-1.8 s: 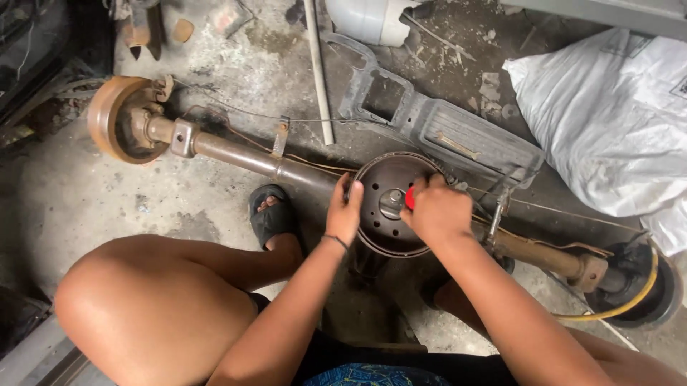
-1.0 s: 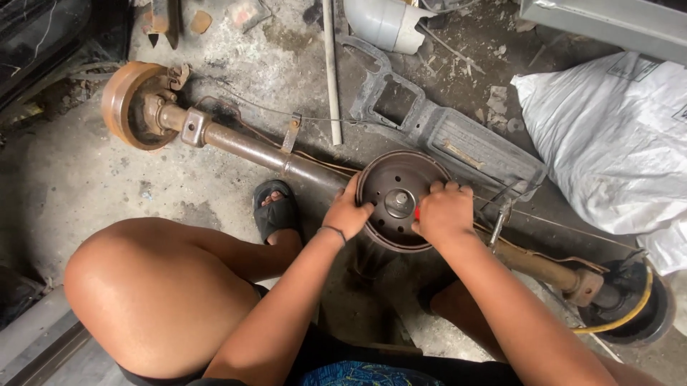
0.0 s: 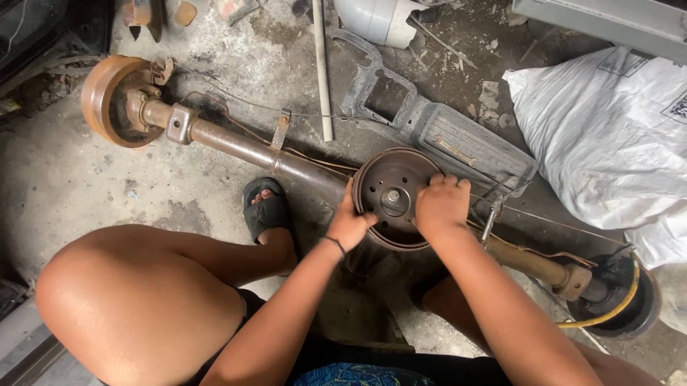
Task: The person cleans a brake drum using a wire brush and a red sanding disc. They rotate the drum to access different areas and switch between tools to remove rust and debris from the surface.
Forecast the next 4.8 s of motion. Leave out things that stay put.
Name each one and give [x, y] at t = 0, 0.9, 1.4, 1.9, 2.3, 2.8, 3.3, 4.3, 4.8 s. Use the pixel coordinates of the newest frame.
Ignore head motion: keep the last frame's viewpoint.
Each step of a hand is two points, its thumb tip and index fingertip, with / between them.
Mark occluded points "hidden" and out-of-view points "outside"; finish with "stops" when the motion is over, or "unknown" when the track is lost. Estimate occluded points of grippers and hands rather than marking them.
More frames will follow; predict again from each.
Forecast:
red wire cup brush: [417, 224] [444, 240] [484, 225] [488, 219] [489, 216] [550, 225] [481, 225] [472, 216] [486, 212]
left hand: [383, 216]/[356, 180] [371, 197]/[349, 166] [368, 199]/[358, 162] [386, 208]/[358, 175] [350, 172]/[342, 204] [359, 202]/[343, 162] [383, 203]/[354, 176] [345, 178]/[349, 161] [352, 188]/[352, 176]
right hand: [419, 209]/[429, 197] [411, 253]/[429, 225] [495, 216]/[483, 223] [497, 214]/[473, 223] [490, 215]/[470, 197] [560, 235]/[541, 204] [453, 241]/[470, 223] [446, 233]/[461, 210] [460, 224]/[483, 204]

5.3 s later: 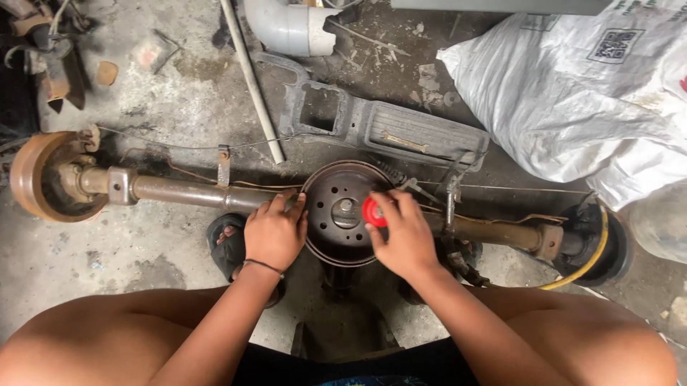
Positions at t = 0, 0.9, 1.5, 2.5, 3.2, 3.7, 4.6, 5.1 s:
red wire cup brush: [375, 211] [395, 143] [427, 138] stops
air blow gun with yellow hose: [451, 202] [451, 202] [457, 172] [404, 240] [407, 234] [403, 246] [464, 260] [512, 249]
left hand: [304, 215]/[304, 198] [306, 228]/[303, 201] [305, 222]/[303, 198] [313, 233]/[295, 198] [312, 238]/[300, 196] [308, 253]/[296, 196] [321, 245]/[289, 196] [318, 244]/[290, 195]
right hand: [369, 227]/[374, 195] [388, 142]/[402, 140] [468, 178]/[483, 180] [414, 261]/[397, 242] [429, 256]/[402, 253] [427, 267]/[409, 272] [487, 277]/[456, 279] [535, 270]/[508, 275]

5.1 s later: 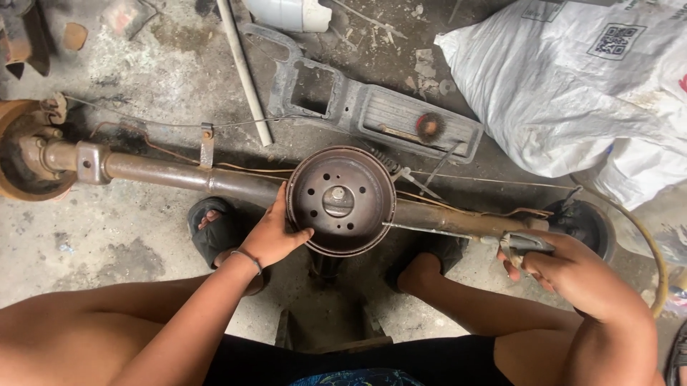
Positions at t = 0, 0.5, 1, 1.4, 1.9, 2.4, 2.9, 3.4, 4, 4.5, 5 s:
air blow gun with yellow hose: [515, 242] [524, 233] [521, 222] [514, 216] [464, 205] [439, 210] [428, 218] [458, 165] [419, 187] [419, 192] [419, 192]
left hand: [312, 231]/[283, 179] [312, 232]/[283, 180] [312, 233]/[283, 180] [311, 232]/[283, 179] [312, 230]/[284, 183] [316, 232]/[287, 183] [304, 209]/[287, 177] [303, 214]/[288, 178] [306, 213]/[286, 179] [304, 215]/[290, 182] [296, 207]/[287, 159]
right hand: [533, 264]/[506, 268] [540, 257]/[519, 264] [534, 245]/[509, 247] [523, 240]/[497, 235] [461, 221]/[453, 222] [436, 225]/[427, 225] [433, 239]/[411, 232] [466, 176]/[469, 165] [411, 198]/[417, 178] [387, 213]/[399, 203] [377, 220]/[388, 203]

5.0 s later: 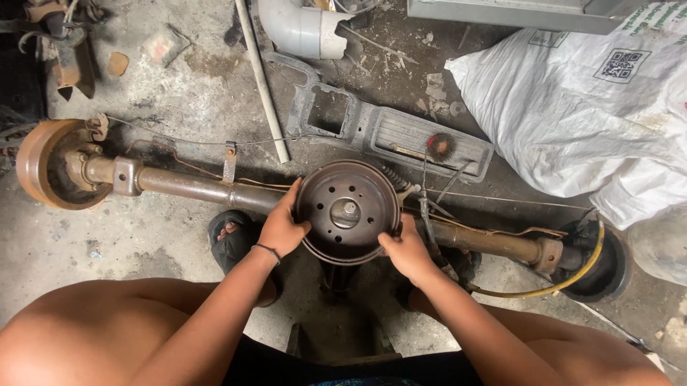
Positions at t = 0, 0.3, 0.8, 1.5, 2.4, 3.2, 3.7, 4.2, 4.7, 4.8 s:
red wire cup brush: [440, 146] [440, 146] [440, 146] [440, 146] [433, 147] [435, 144] [419, 187] [367, 255] [392, 231] [370, 252]
left hand: [306, 223]/[299, 177] [313, 226]/[299, 183] [306, 220]/[300, 185] [309, 226]/[301, 183] [307, 229]/[302, 185] [308, 228]/[303, 183] [313, 223]/[300, 182] [323, 245]/[293, 209] [319, 228]/[296, 191] [325, 242]/[296, 211]
right hand: [383, 236]/[394, 220] [380, 244]/[395, 232] [379, 244]/[390, 230] [460, 142]/[480, 147] [442, 129]/[456, 135] [430, 143]/[439, 138] [433, 182]/[419, 166] [356, 268]/[354, 245] [384, 242]/[386, 218] [361, 264]/[363, 242]

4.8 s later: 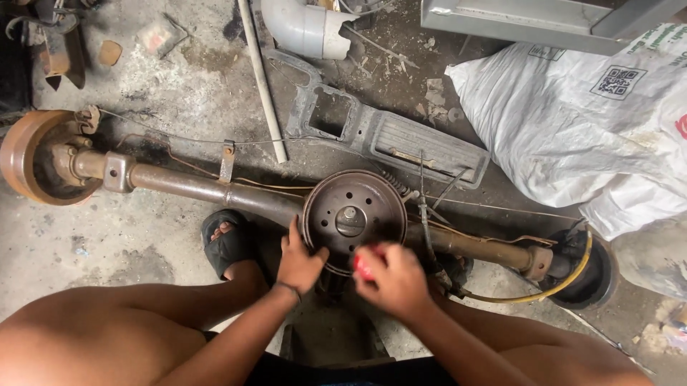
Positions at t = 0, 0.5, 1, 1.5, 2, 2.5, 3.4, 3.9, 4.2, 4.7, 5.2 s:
brown metal brake drum: [354, 222] [354, 221] [346, 218] [343, 217] [348, 219] [352, 225] [349, 273] [354, 244] [349, 226] stops
red wire cup brush: [368, 263] [383, 248] [372, 258] [369, 260] [386, 251] [370, 266] [367, 279] [413, 275] [399, 272] [394, 262] [426, 215]
left hand: [324, 251]/[294, 218] [326, 244]/[302, 204] [312, 235]/[298, 187] [318, 238]/[299, 193] [308, 227]/[304, 186] [315, 227]/[317, 183] [333, 263]/[352, 231] [319, 248]/[326, 199] [311, 230]/[313, 181] [304, 218]/[309, 183] [314, 228]/[304, 190]
right hand: [360, 274]/[362, 253] [371, 257]/[377, 234] [361, 268]/[364, 245] [357, 269]/[362, 244] [376, 257]/[385, 232] [360, 278]/[361, 253] [351, 290]/[360, 275] [403, 265]/[399, 257] [389, 262]/[384, 256] [394, 236]/[381, 237] [454, 211]/[438, 204]

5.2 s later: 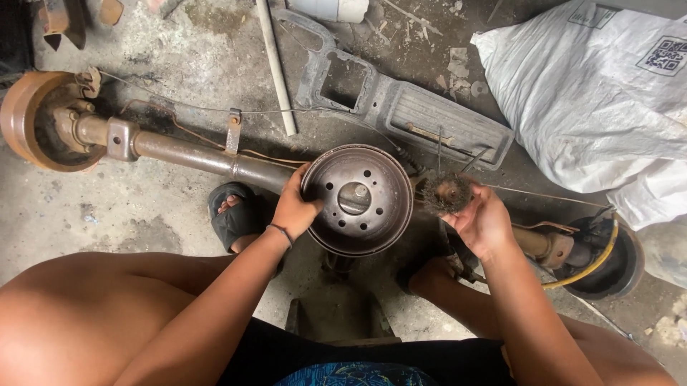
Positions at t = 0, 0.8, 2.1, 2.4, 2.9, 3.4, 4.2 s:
brown metal brake drum: [356, 200] [356, 199] [355, 201] [357, 201] [357, 203] [365, 204] [388, 223]
red wire cup brush: [443, 193] [426, 204] [437, 188] [424, 169] [429, 125] stops
left hand: [324, 201]/[314, 161] [328, 212]/[304, 173] [344, 258]/[352, 215] [344, 244]/[352, 214] [325, 201]/[292, 167] [320, 205]/[312, 169] [339, 224]/[342, 195]
right hand: [474, 189]/[457, 181] [409, 214]/[423, 194] [430, 183]/[449, 177] [426, 155]/[439, 162] [397, 194]/[412, 181] [407, 218]/[422, 187] [427, 252]/[452, 199]

